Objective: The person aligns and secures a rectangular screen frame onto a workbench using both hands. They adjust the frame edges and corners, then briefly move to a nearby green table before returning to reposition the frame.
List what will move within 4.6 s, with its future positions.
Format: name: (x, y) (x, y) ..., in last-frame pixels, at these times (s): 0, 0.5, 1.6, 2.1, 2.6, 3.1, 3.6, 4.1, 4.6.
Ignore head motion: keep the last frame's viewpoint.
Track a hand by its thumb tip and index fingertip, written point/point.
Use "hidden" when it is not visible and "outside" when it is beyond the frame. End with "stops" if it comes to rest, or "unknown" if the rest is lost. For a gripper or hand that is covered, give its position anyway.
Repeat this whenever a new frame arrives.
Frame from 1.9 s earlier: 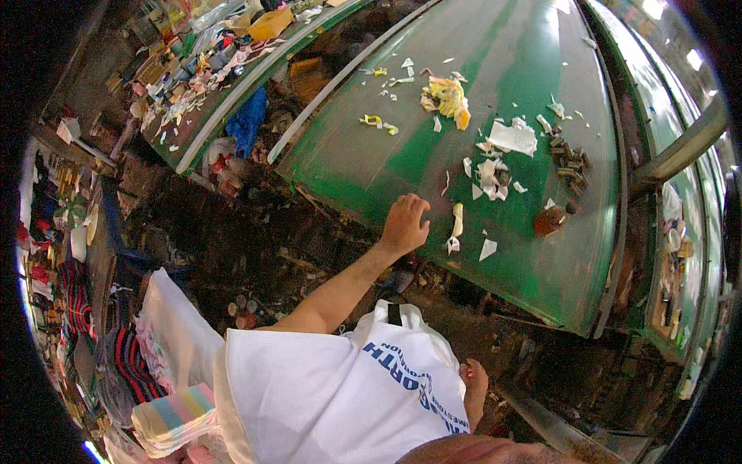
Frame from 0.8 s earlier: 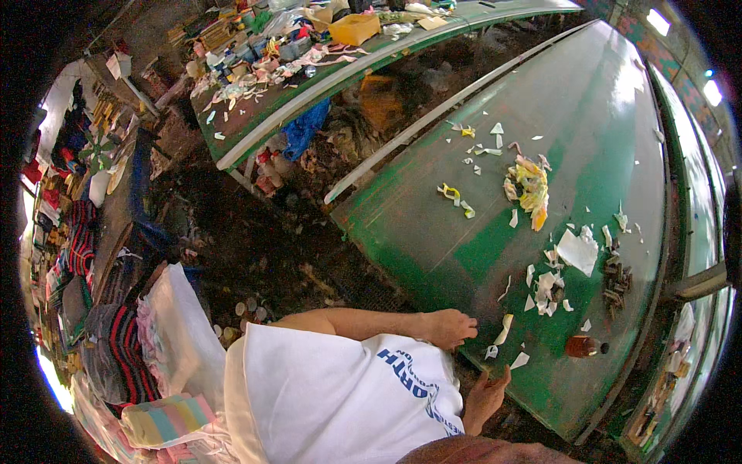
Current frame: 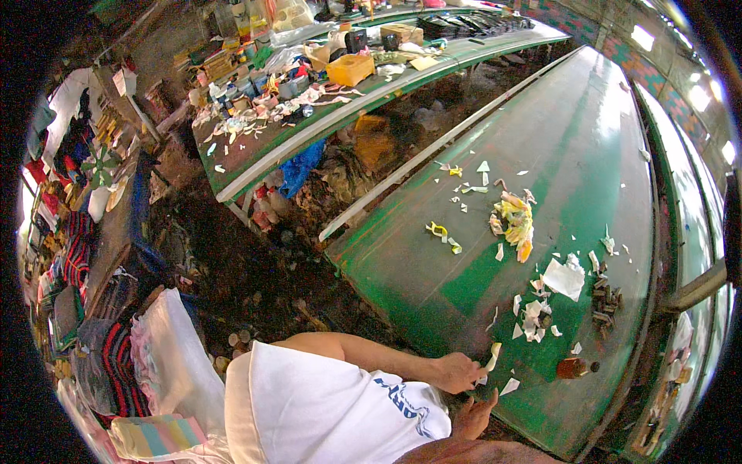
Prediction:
left hand: (465, 389)/(473, 374) (453, 382)/(460, 371) (461, 384)/(478, 370) (464, 385)/(483, 372) (471, 429)/(486, 421) outside outside outside outside
right hand: (473, 399)/(500, 387) (486, 388)/(506, 380) (464, 396)/(487, 387) (474, 403)/(499, 399) (435, 431)/(442, 428) outside outside outside outside

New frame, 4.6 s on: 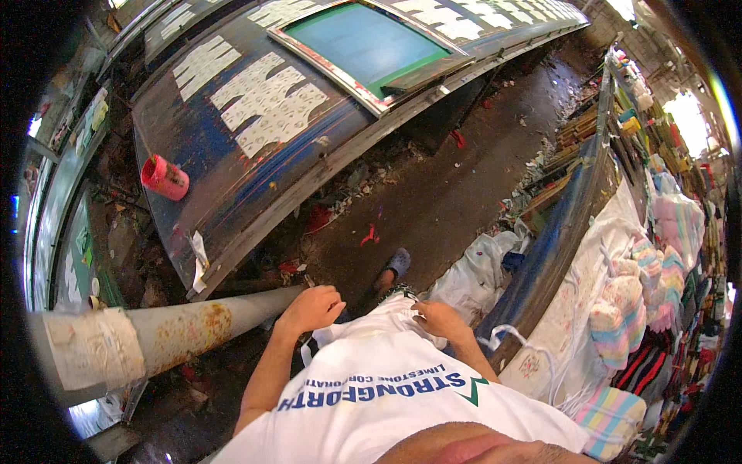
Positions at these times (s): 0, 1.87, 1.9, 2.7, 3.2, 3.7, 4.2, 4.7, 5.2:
left hand: (343, 305)/(338, 305) (515, 89)/(518, 88) (519, 90)/(521, 88) (559, 75)/(552, 69) (550, 44)/(543, 42) (530, 20)/(525, 22) (518, 2)/(513, 6) (512, 2)/(507, 7) (506, 17)/(502, 24)
right hand: (418, 317)/(417, 309) (521, 149)/(520, 145) (523, 145)/(522, 141) (584, 126)/(591, 130) (589, 98)/(596, 103) (595, 78)/(599, 82) (607, 58)/(610, 61) (605, 53)/(608, 57) (589, 52)/(594, 55)

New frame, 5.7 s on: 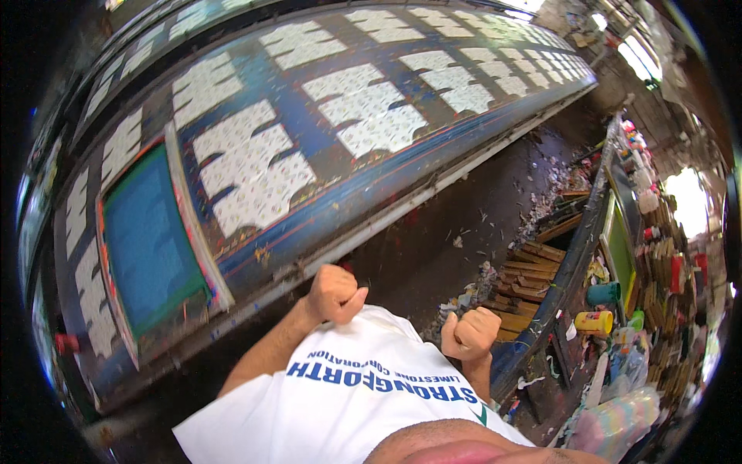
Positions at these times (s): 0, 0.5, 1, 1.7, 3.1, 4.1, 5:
rectangular screen printing frame with blue mesh: (153, 241) (153, 241) (153, 241) (153, 241) (165, 266) (169, 270) (176, 264)
left hand: (363, 291)/(337, 302) (332, 384)/(310, 395) (225, 400)/(221, 418) (146, 357)/(137, 352) (143, 360)/(141, 358) stops
right hand: (455, 314)/(466, 339) (379, 380)/(400, 400) (287, 366)/(314, 385) (177, 366)/(187, 382) (225, 275)/(230, 253) (213, 264)/(214, 261) (225, 252)/(237, 250)

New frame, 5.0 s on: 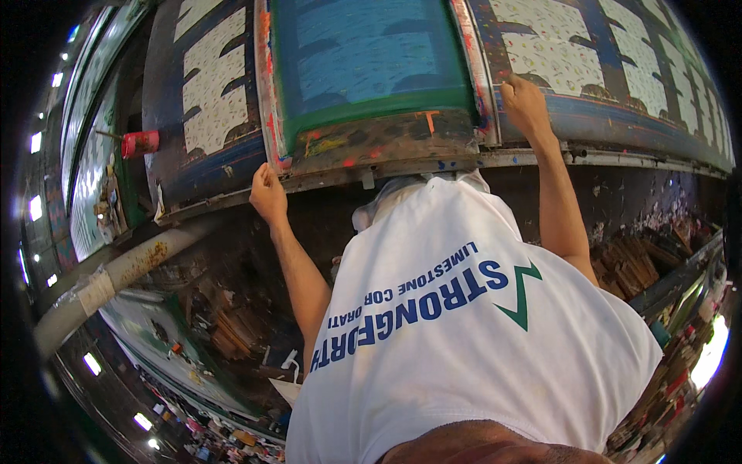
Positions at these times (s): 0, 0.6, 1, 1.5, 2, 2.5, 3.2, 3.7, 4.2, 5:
rectangular screen printing frame with blue mesh: (371, 60) (361, 56) (360, 63) (357, 74) (356, 74) (369, 79) stops
left hand: (270, 168)/(264, 164) (253, 160)/(256, 163) (253, 164)/(252, 166) stops
right hand: (502, 85)/(508, 90) (532, 146)/(527, 138) (532, 146)/(526, 138) (517, 154)/(516, 146) (515, 143)/(508, 136) (504, 128)/(499, 122) (499, 124)/(500, 122) (500, 113)/(499, 109) (495, 111)/(494, 107) (493, 108)/(493, 106)

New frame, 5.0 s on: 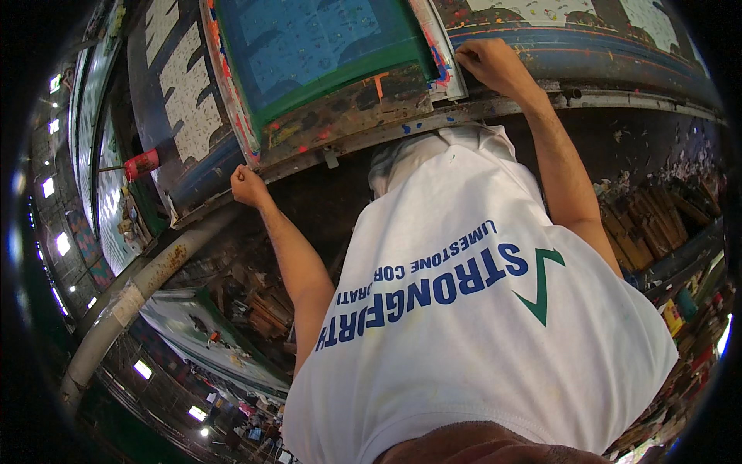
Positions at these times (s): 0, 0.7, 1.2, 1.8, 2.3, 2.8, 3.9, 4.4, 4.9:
rectangular screen printing frame with blue mesh: (321, 51) (322, 53) (322, 49) (303, 28) (293, 28) (290, 27) (304, 21) stops
left hand: (241, 164)/(241, 166) (241, 163)/(242, 165) (242, 163)/(241, 163) (248, 163)/(247, 162) (253, 156)/(251, 156) (252, 156)/(252, 155) (245, 156)/(239, 155) (359, 168)/(362, 164) (520, 244)/(530, 254)
right hand: (460, 55)/(462, 52) (458, 52)/(466, 51) (460, 57)/(466, 58) (462, 56)/(469, 54) (470, 50)/(475, 53) (471, 49)/(476, 53) (531, 108)/(529, 119) (580, 236)/(570, 236) (598, 318)/(599, 317)

